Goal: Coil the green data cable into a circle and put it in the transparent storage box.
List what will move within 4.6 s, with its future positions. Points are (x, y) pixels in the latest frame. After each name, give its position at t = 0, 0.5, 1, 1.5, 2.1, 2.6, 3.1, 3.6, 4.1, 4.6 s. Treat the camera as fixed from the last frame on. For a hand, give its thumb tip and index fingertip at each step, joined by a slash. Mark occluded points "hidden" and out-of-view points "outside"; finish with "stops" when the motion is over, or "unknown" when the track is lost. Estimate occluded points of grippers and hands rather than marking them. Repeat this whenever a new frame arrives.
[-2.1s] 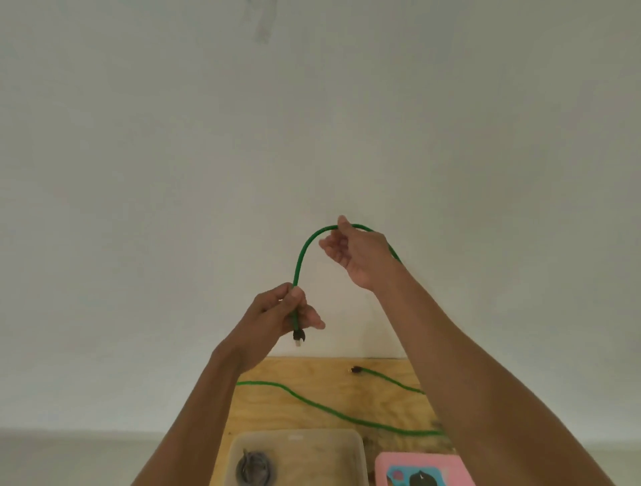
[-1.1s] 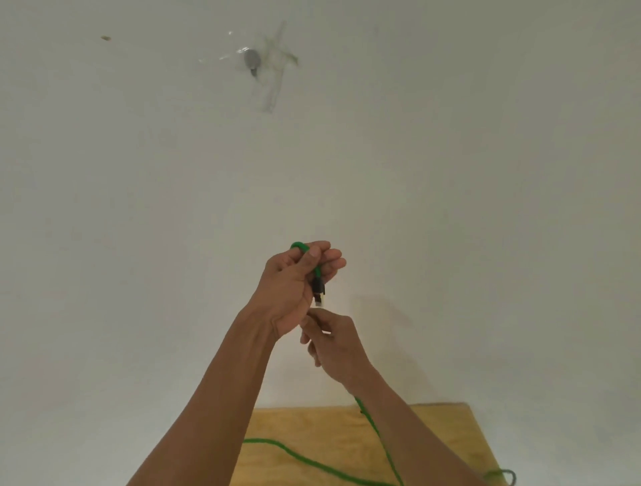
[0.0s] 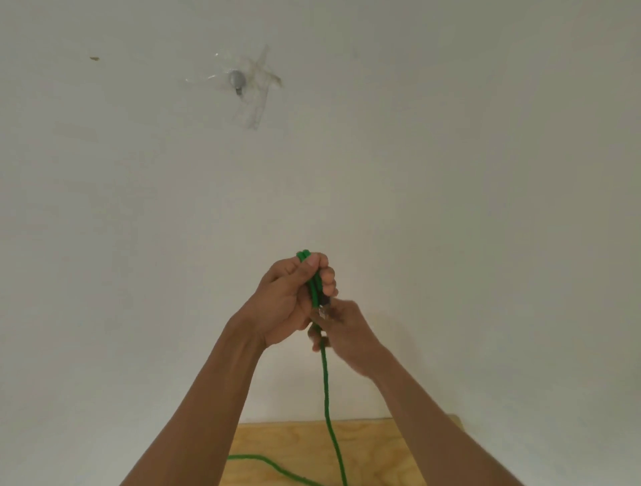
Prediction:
green data cable: (316, 289) (309, 301) (327, 295) (308, 313) (310, 286) (322, 325) (324, 314) (318, 307) (310, 299) (311, 308)
left hand: (318, 258)/(331, 267) (308, 278)/(317, 304) (339, 267)/(351, 278) (314, 288)/(324, 322) (317, 257)/(331, 273) (329, 288)/(342, 332) (318, 269)/(329, 316) (301, 281)/(319, 310) (299, 273)/(316, 289) (305, 284)/(318, 297)
right hand: (311, 311)/(305, 322) (319, 302)/(314, 293) (327, 310)/(321, 321) (321, 300)/(320, 290) (311, 340)/(300, 336) (328, 312)/(337, 302) (321, 287)/(327, 291) (328, 288)/(319, 281) (315, 298)/(320, 292) (309, 313)/(319, 303)

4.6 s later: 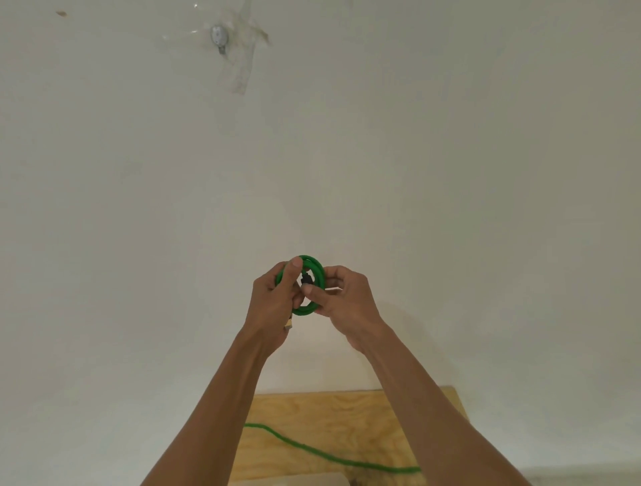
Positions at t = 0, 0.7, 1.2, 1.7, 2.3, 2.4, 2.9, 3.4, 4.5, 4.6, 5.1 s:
green data cable: (303, 284) (309, 288) (316, 289) (309, 289) (295, 315) (289, 325) (277, 413) outside outside stops
left hand: (297, 259)/(311, 272) (310, 271)/(319, 272) (314, 275)/(322, 277) (306, 273)/(313, 268) (294, 299)/(300, 294) (282, 306)/(293, 305) (214, 394)/(225, 408) outside/(223, 476) (233, 482)/(226, 455) (245, 460)/(239, 435) (302, 433)/(304, 424)
right hand: (301, 288)/(313, 278) (316, 277)/(325, 274) (325, 277)/(330, 273) (320, 279)/(324, 261) (306, 306)/(309, 290) (302, 311)/(300, 298) (284, 400)/(291, 388) outside (296, 470)/(304, 452) (309, 449)/(315, 433) (362, 447)/(357, 438)

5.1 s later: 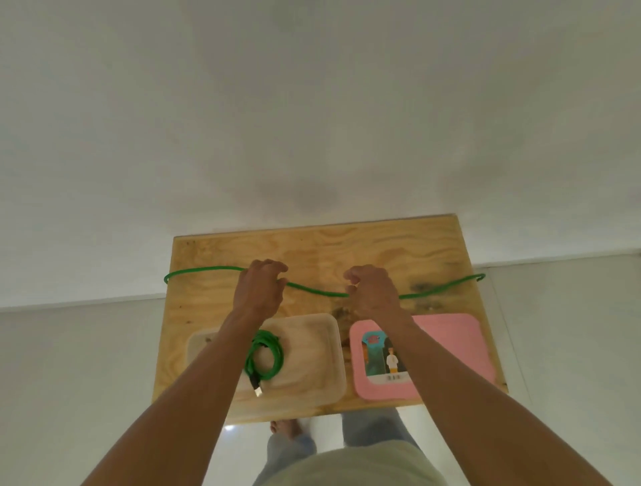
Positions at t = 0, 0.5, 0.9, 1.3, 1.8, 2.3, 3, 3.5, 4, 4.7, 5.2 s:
green data cable: (322, 293) (321, 290) (267, 243) (172, 130) (246, 137) (373, 115) (241, 204) (208, 97) (266, 66) outside (290, 84)
left hand: (283, 277)/(284, 266) (284, 276)/(274, 274) (206, 249)/(187, 276) (25, 146)/(72, 203) (109, 10)/(217, 102) (269, 102)/(311, 151) outside/(313, 46) outside outside/(317, 92) outside outside/(369, 96)
right hand: (350, 287)/(345, 276) (359, 288)/(351, 282) (295, 250)/(297, 244) (220, 198)/(219, 147) (215, 194)/(216, 189) outside (248, 43)/(184, 66) (200, 127)/(197, 145) outside (260, 105)/(247, 105) outside

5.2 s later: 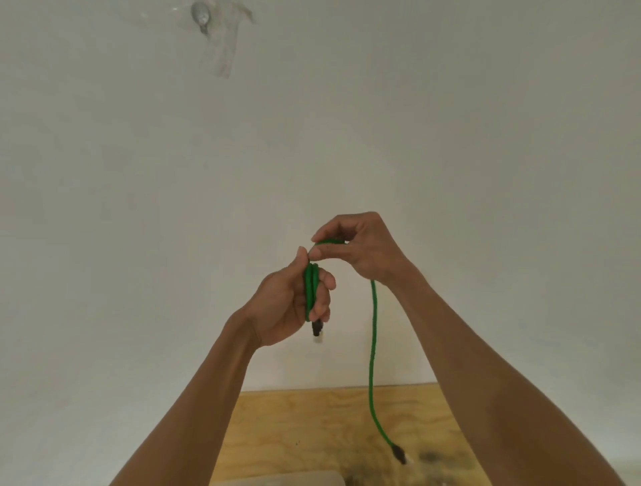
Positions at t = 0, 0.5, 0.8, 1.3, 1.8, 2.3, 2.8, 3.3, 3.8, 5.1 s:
green data cable: (312, 285) (296, 253) (293, 281) (319, 291) (285, 274) (319, 285) (312, 286) (295, 276) (294, 276) (293, 284)
left hand: (307, 247)/(335, 289) (303, 222)/(318, 236) (303, 250)/(311, 281) (328, 256)/(341, 280) (302, 254)/(305, 275) (308, 238)/(320, 302) (305, 237)/(310, 281) (273, 237)/(294, 272) (272, 239)/(281, 268) (282, 250)/(286, 277)
right hand: (313, 254)/(318, 243) (309, 297)/(303, 296) (310, 287)/(304, 279) (323, 275)/(314, 282) (305, 309)/(294, 295) (321, 257)/(318, 269) (316, 247)/(314, 255) (304, 266)/(296, 258) (294, 263)/(298, 261) (290, 274)/(299, 262)

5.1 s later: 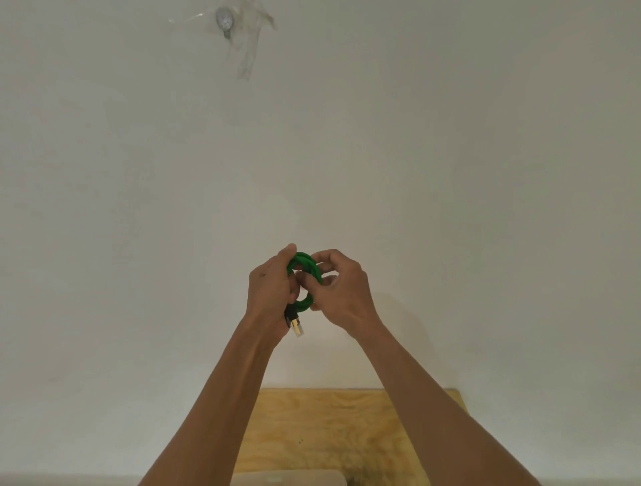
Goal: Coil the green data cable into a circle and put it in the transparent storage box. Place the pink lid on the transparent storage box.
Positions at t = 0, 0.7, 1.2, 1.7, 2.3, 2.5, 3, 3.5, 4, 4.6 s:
green data cable: (303, 282) (306, 297) (299, 307) (304, 322) (264, 386) (274, 428) outside outside outside outside
left hand: (294, 248)/(297, 274) (304, 265)/(297, 286) (304, 278)/(306, 295) (298, 289)/(313, 312) (243, 352)/(266, 371) (230, 386)/(245, 402) outside/(225, 474) outside/(227, 471) outside/(227, 471) (311, 469)/(297, 439)
right hand: (301, 272)/(310, 261) (307, 289)/(310, 294) (309, 296)/(323, 312) (313, 307)/(316, 295) (279, 373)/(278, 361) (287, 413)/(289, 403) outside/(319, 484) outside outside/(320, 485) (367, 474)/(376, 450)

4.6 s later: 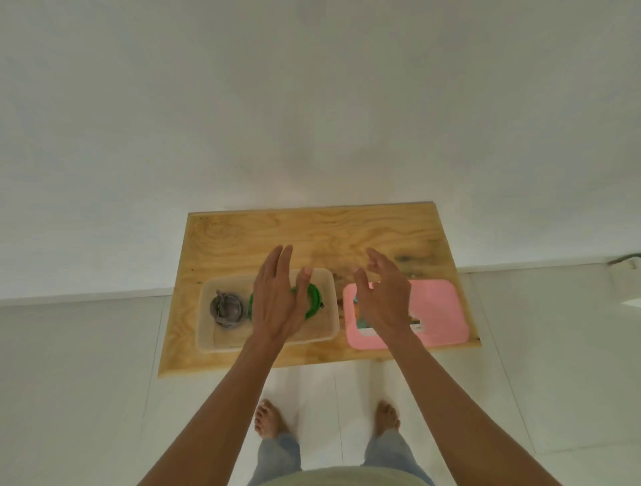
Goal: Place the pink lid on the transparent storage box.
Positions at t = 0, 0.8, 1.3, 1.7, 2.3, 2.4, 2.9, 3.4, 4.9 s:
pink lid with picture sticker: (411, 314) (414, 309) (431, 304) (399, 289) (266, 306) (266, 308) (263, 308) (263, 307) (276, 218)
transparent storage box: (266, 310) (266, 310) (266, 310) (266, 310) hidden hidden hidden hidden (279, 232)
left hand: (303, 266)/(285, 246) (386, 311)/(361, 294) (412, 306)/(375, 287) (373, 286)/(328, 263) (255, 308)/(207, 284) (259, 310)/(212, 287) (254, 311)/(215, 285) (249, 312)/(213, 286) (263, 221)/(237, 208)
right hand: (356, 267)/(364, 248) (440, 306)/(449, 287) (451, 302)/(468, 284) (420, 281)/(442, 257) (299, 303)/(329, 274) (301, 303)/(329, 277) (301, 304)/(325, 279) (301, 307)/(320, 278) (307, 224)/(327, 207)

